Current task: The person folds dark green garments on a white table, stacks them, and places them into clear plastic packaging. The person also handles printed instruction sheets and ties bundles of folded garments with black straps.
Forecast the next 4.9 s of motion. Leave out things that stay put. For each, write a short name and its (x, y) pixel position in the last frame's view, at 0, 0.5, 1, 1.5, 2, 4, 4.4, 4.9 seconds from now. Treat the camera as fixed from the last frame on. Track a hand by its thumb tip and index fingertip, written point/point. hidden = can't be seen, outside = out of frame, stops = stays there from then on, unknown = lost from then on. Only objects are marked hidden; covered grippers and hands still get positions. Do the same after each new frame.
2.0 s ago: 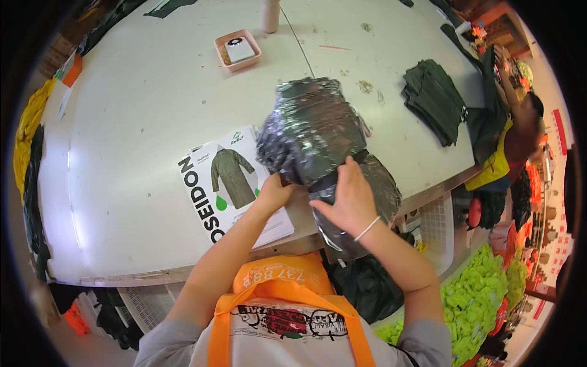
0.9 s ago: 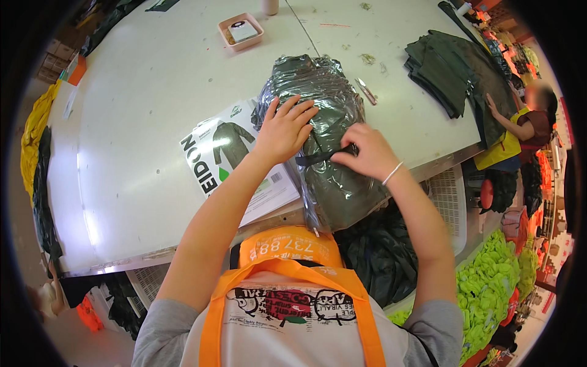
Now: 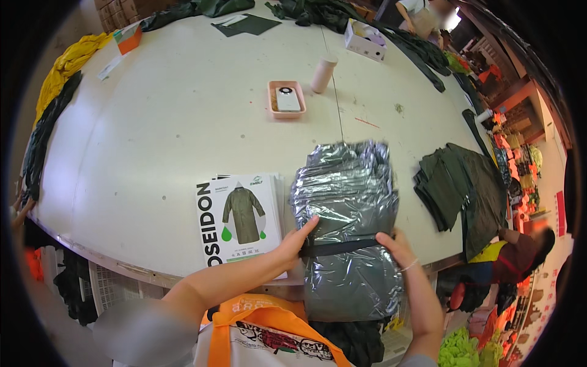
large stack of dark green packaging bags: (349, 228) (330, 221) stops
black fabric strap: (343, 247) (332, 232) (297, 235) (278, 227) (301, 244) (289, 228) (349, 313) outside
left hand: (315, 218)/(321, 228) (271, 216)/(267, 200) (271, 232)/(270, 231) (232, 207)/(236, 208) (250, 232)/(244, 212) (266, 237)/(269, 226) (299, 303)/(301, 299) (350, 357)/(341, 350)
right hand: (377, 235)/(376, 229) (291, 254)/(291, 242) (330, 239)/(330, 232) (295, 229)/(298, 229) (318, 239)/(312, 237) (383, 295)/(385, 301) (359, 344)/(364, 349) unknown

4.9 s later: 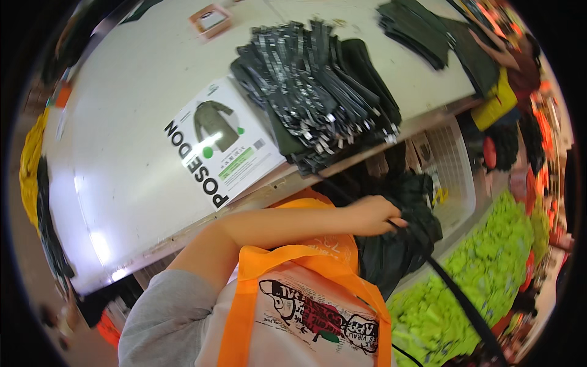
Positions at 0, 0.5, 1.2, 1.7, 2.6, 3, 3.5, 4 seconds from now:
large stack of dark green packaging bags: (314, 92) (314, 92) (314, 92) (314, 92) (315, 86) (311, 87) (304, 79) (297, 83)
black fabric strap: (422, 250) (387, 232) hidden hidden hidden hidden hidden hidden
left hand: (400, 227)/(387, 223) (391, 259)/(397, 237) (255, 213)/(252, 207) (228, 165)/(244, 161) (283, 123)/(260, 103) (278, 125)/(254, 102) (219, 145)/(202, 135) (196, 172)/(177, 173)
right hand: (511, 356)/(516, 348) (367, 253)/(369, 242) (290, 171)/(289, 162) (306, 204)/(303, 198) (379, 66)/(363, 52) (375, 66)/(363, 55) (271, 137)/(269, 112) (236, 143)/(233, 126)

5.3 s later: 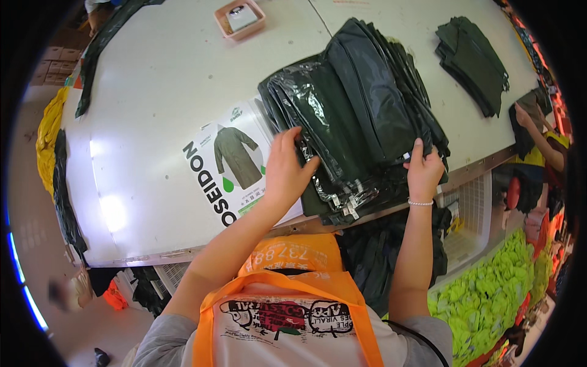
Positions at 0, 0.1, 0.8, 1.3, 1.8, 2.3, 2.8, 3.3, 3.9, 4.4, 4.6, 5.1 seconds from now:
large stack of dark green packaging bags: (353, 124) (348, 121) (337, 119) (345, 131) (347, 137) (345, 132) (354, 134) stops
left hand: (312, 162)/(295, 126) (314, 156)/(301, 122) (314, 183)/(317, 166) (310, 155)/(296, 137) (293, 144)/(297, 133) (340, 183)/(315, 180) (329, 155)/(334, 115) (342, 155)/(315, 111) (348, 161)/(339, 130) (337, 162)/(333, 126) (337, 164)/(322, 120) (332, 162)/(323, 114)
right hand: (418, 138)/(413, 144) (415, 139)/(422, 137) (331, 195)/(342, 167) (422, 157)/(440, 154) (353, 173)/(355, 154) (417, 149)/(429, 130) (410, 158)/(425, 147) (394, 173)/(407, 161) (366, 194)/(372, 193) (366, 192)/(371, 190) (394, 165)/(404, 162) (409, 161)/(421, 159)

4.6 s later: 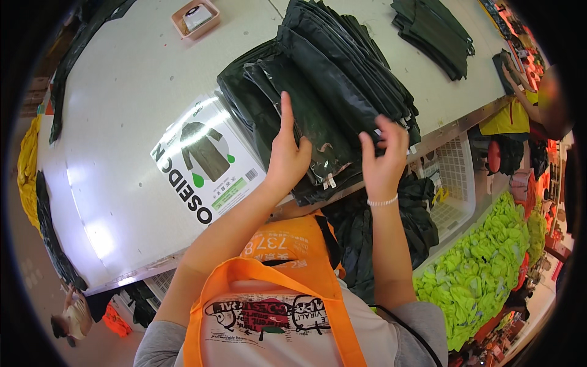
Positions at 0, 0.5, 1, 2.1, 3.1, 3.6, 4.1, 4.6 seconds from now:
left hand: (305, 139)/(285, 97) (300, 138)/(285, 91) (300, 130)/(277, 90) (307, 120)/(276, 91) (299, 123)/(269, 86) (298, 124)/(271, 86) (296, 124)/(269, 86) (294, 127)/(267, 87)
right hand: (365, 132)/(375, 127) (380, 127)/(392, 122) (366, 127)/(380, 119) (331, 152)/(328, 139) (361, 140)/(362, 136) (381, 110)/(385, 109) (384, 114)/(395, 105) (375, 106)/(383, 97)

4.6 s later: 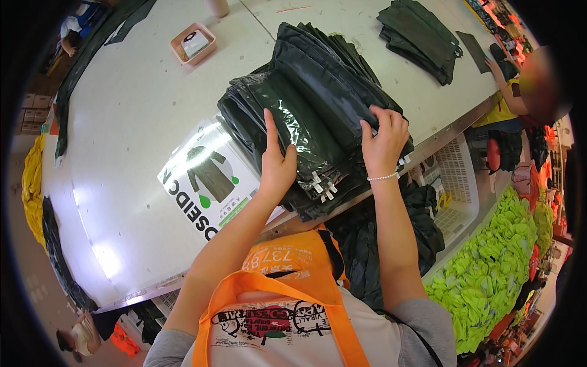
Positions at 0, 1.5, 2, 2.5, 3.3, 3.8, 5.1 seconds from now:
large stack of dark green packaging bags: (316, 119) (317, 119) (315, 119) (315, 118) (315, 118) (314, 118) (337, 101)
left hand: (292, 147)/(265, 111) (289, 145)/(259, 115) (287, 141)/(255, 119) (285, 145)/(250, 118) (285, 147)/(255, 117) (289, 148)/(261, 114) (262, 145)/(218, 112)
right hand: (366, 122)/(373, 112) (315, 154)/(319, 146) (361, 111)/(372, 95) (325, 132)/(327, 119) (333, 130)/(340, 116) (318, 155)/(321, 148) (343, 137)/(342, 130)

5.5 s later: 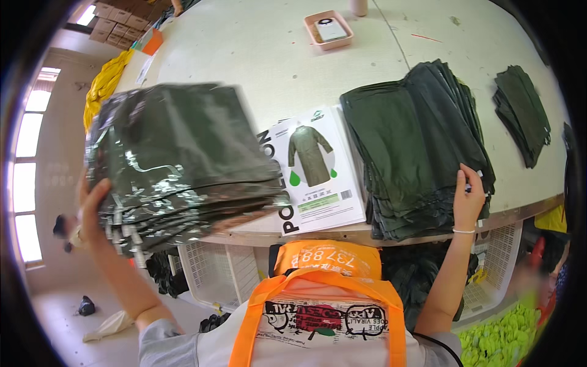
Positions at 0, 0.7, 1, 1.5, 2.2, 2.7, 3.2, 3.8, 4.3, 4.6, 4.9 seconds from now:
small stack of dark green packaging bags: (183, 163) (196, 169) (209, 171) stops
left hand: (103, 182)/(100, 156) (225, 166)/(212, 144) (331, 118)/(321, 86) (400, 157)/(398, 113) (395, 159)/(387, 114) (396, 156)/(387, 113) (401, 157)/(389, 116) (395, 158)/(384, 114) (397, 157)/(385, 117) (392, 156)/(380, 115) (396, 148)/(383, 116)
right hand: (461, 171)/(461, 165) (465, 172)/(481, 162) (467, 168)/(478, 164) (463, 175)/(477, 166) (451, 168)/(460, 164) (442, 168)/(450, 165) (411, 174)/(415, 171) (404, 175)/(406, 170) (419, 170)/(421, 167) (451, 163)/(458, 156) (419, 167)/(421, 165)

